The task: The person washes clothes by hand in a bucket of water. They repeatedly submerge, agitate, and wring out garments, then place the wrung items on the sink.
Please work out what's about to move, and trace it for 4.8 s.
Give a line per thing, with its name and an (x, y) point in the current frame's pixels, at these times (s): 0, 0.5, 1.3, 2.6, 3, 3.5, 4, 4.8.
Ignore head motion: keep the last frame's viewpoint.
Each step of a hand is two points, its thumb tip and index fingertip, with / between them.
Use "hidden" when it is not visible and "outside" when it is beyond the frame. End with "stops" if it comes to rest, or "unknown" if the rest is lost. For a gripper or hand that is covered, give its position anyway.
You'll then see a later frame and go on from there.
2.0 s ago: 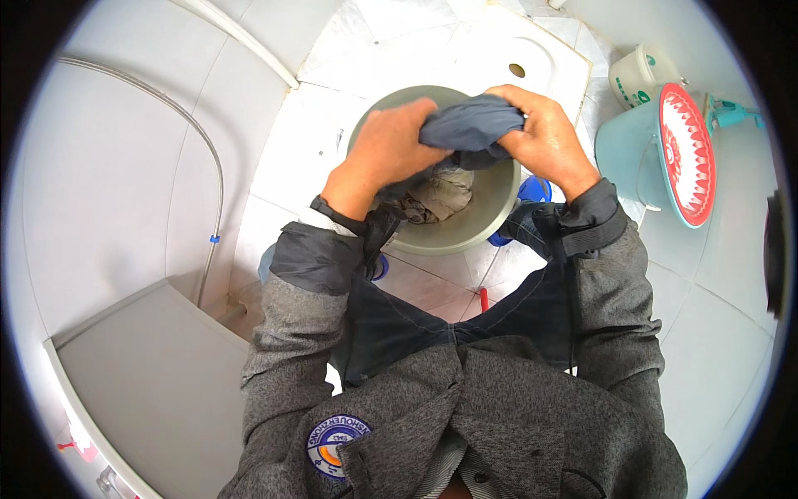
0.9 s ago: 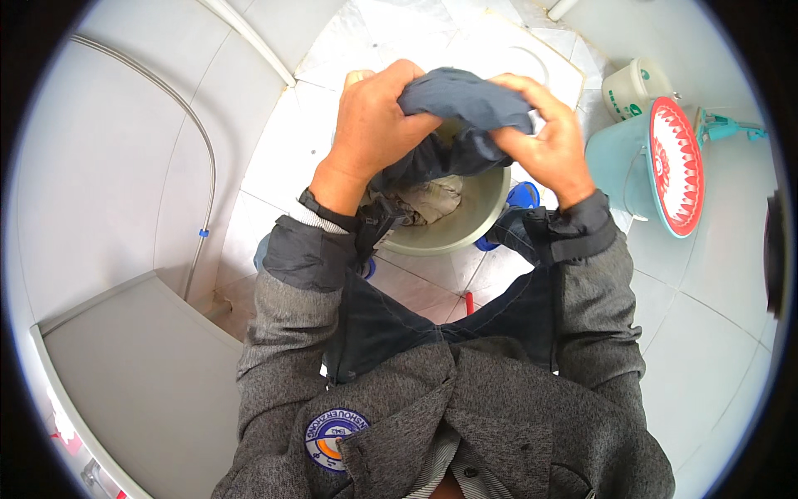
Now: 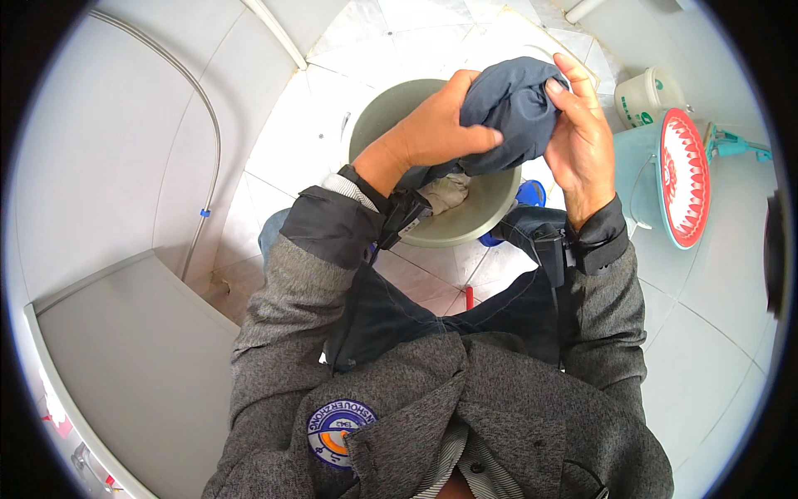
blue-gray garment: (506, 119) (455, 140) (497, 129) (468, 135) (452, 144) (443, 97) (468, 144) (460, 122)
left hand: (499, 134)/(492, 87) (465, 131)/(485, 117) (501, 149)/(497, 102) (450, 153)/(449, 130) (443, 145)/(437, 131) (453, 111)/(444, 90) (477, 163)/(474, 168) (456, 143)/(445, 117)
right hand: (548, 86)/(547, 53) (537, 140)/(530, 69) (547, 107)/(553, 101) (512, 155)/(506, 129) (471, 201)/(468, 189) (502, 130)/(468, 115) (504, 141)/(473, 98) (520, 114)/(521, 91)

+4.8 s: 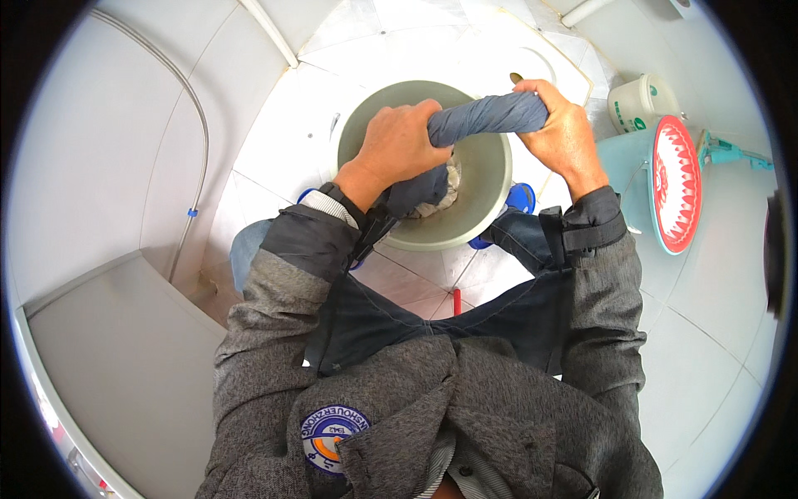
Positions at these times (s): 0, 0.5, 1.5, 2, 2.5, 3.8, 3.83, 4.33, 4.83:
blue-gray garment: (451, 126) (439, 136) (439, 117) (443, 129) (448, 144) (454, 141) (455, 140) (443, 94) (453, 152)
left hand: (446, 147)/(436, 120) (425, 130)/(420, 117) (439, 130)/(429, 98) (453, 146)/(452, 144) (444, 160)/(448, 136) (436, 126)/(419, 108) (436, 127)/(419, 109) (451, 136)/(449, 130) (452, 169)/(444, 167)
right hand: (513, 119)/(515, 96) (461, 215)/(463, 204) (458, 136)/(438, 153) (490, 142)/(450, 98) (507, 111)/(504, 91) (431, 205)/(433, 212) (428, 202)/(431, 211) (480, 84)/(403, 117) (496, 157)/(453, 115)

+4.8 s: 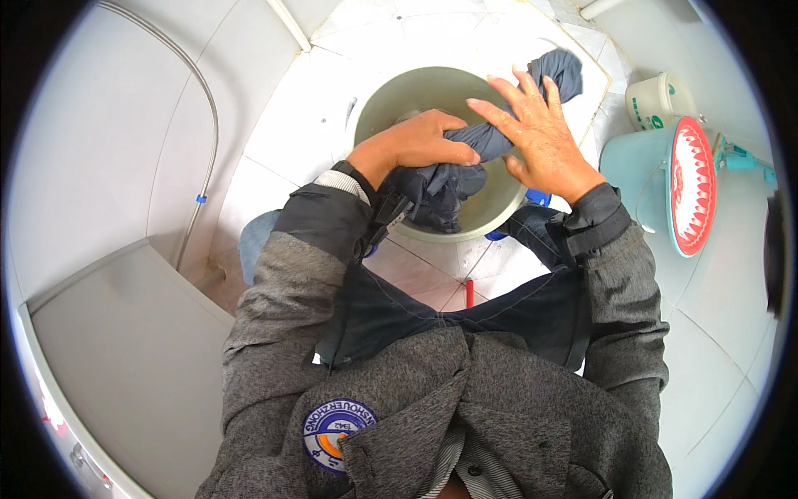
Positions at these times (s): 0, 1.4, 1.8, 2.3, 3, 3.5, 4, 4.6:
blue-gray garment: (474, 141) (490, 154) (513, 149) (465, 91) (495, 124) (487, 112) (480, 112) (496, 134)
left hand: (473, 159)/(464, 156) (466, 136)/(464, 114) (492, 124)/(482, 84) (473, 106)/(471, 99) (485, 143)/(489, 123) (458, 165)/(444, 99) (423, 126)/(430, 77) (446, 129)/(456, 68)
right hand: (518, 148)/(476, 103) (488, 196)/(485, 202) (544, 99)/(499, 98) (538, 108)/(500, 73) (519, 105)/(504, 70) (535, 98)/(541, 76) (500, 138)/(509, 130) (493, 154)/(486, 166)

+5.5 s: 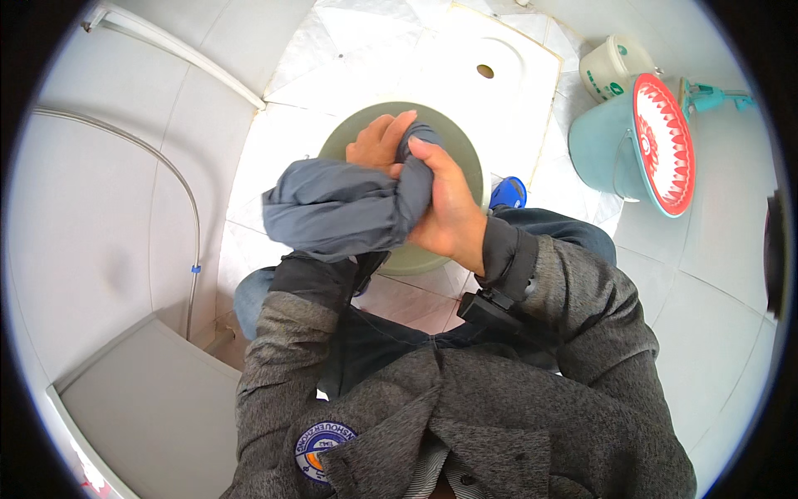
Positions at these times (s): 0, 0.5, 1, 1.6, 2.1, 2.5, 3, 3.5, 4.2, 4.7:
blue-gray garment: (387, 197) (373, 148) (419, 138) (447, 152) (447, 135) (451, 175) (461, 134) (450, 114) (439, 186) (439, 211)
left hand: (424, 159)/(409, 111) (430, 160)/(425, 157) (457, 208)/(441, 180) (415, 171)/(413, 141) (397, 158)/(400, 132) (387, 155)/(397, 135) (386, 118)/(383, 101) (386, 156)/(393, 109) (385, 122)/(390, 125) (398, 126)/(406, 131)
right hand: (417, 140)/(394, 160) (444, 200)/(429, 195) (473, 152)/(433, 151) (480, 121)/(481, 102) (475, 146)/(476, 128) (458, 212)/(456, 208) (464, 159)/(461, 166) (464, 134)/(470, 117) (440, 234)/(443, 228) (433, 265)/(433, 264)

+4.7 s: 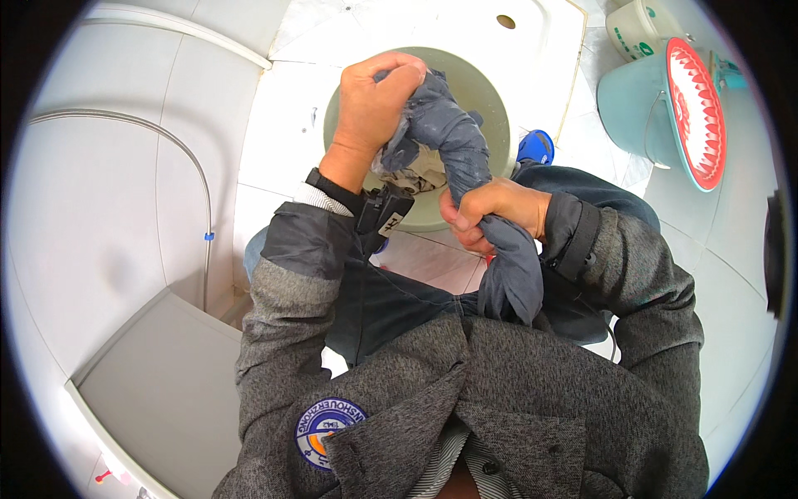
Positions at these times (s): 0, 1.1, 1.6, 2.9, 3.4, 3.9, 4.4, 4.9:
blue-gray garment: (466, 162) (460, 84) (390, 111) (492, 77) (451, 66) (437, 59) (444, 52) (433, 49)
left hand: (416, 69)/(425, 74) (401, 89)/(384, 38) (445, 113)/(452, 100) (457, 109)/(454, 84) (396, 105)/(361, 33) (385, 109)/(306, 25) (392, 66)/(386, 49) (375, 62)/(382, 44)
right hand: (460, 224)/(460, 222) (447, 88)/(451, 120) (448, 46)/(401, 119) (520, 48)/(516, 24) (505, 41)/(508, 21) (493, 35)/(499, 18) (494, 17)/(495, 1) (495, 34)/(487, 8)

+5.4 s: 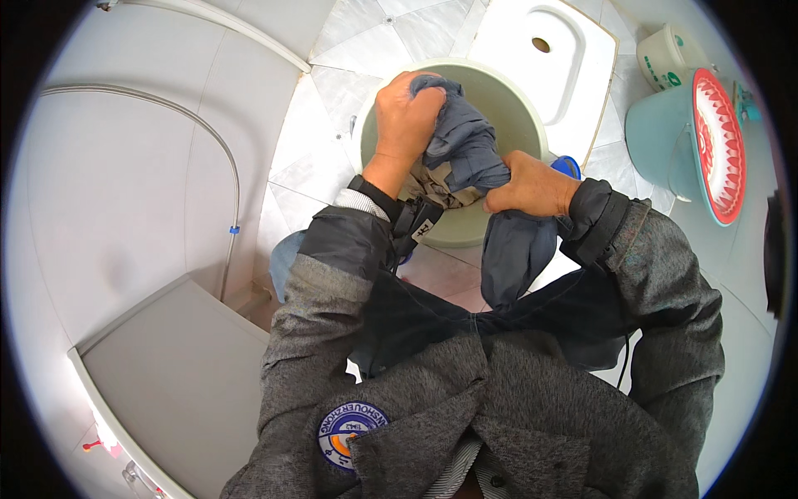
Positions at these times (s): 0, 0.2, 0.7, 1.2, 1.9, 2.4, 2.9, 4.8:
blue-gray garment: (479, 165) (487, 174) (491, 176) (512, 162) (479, 164) (506, 144) (483, 139) (360, 9)
left hand: (435, 91)/(439, 85) (445, 88)/(450, 87) (449, 70)/(456, 79) (464, 90)/(440, 58) (428, 68)/(413, 55) (447, 55)/(438, 71) (413, 55)/(418, 43) (384, 33)/(348, 22)
right hand: (487, 205)/(495, 194) (487, 214)/(488, 199) (489, 202)/(475, 203) (489, 127)/(486, 153) (482, 120)/(460, 160) (540, 45)/(487, 74) (513, 29)/(461, 55) (526, 49)/(513, 29)

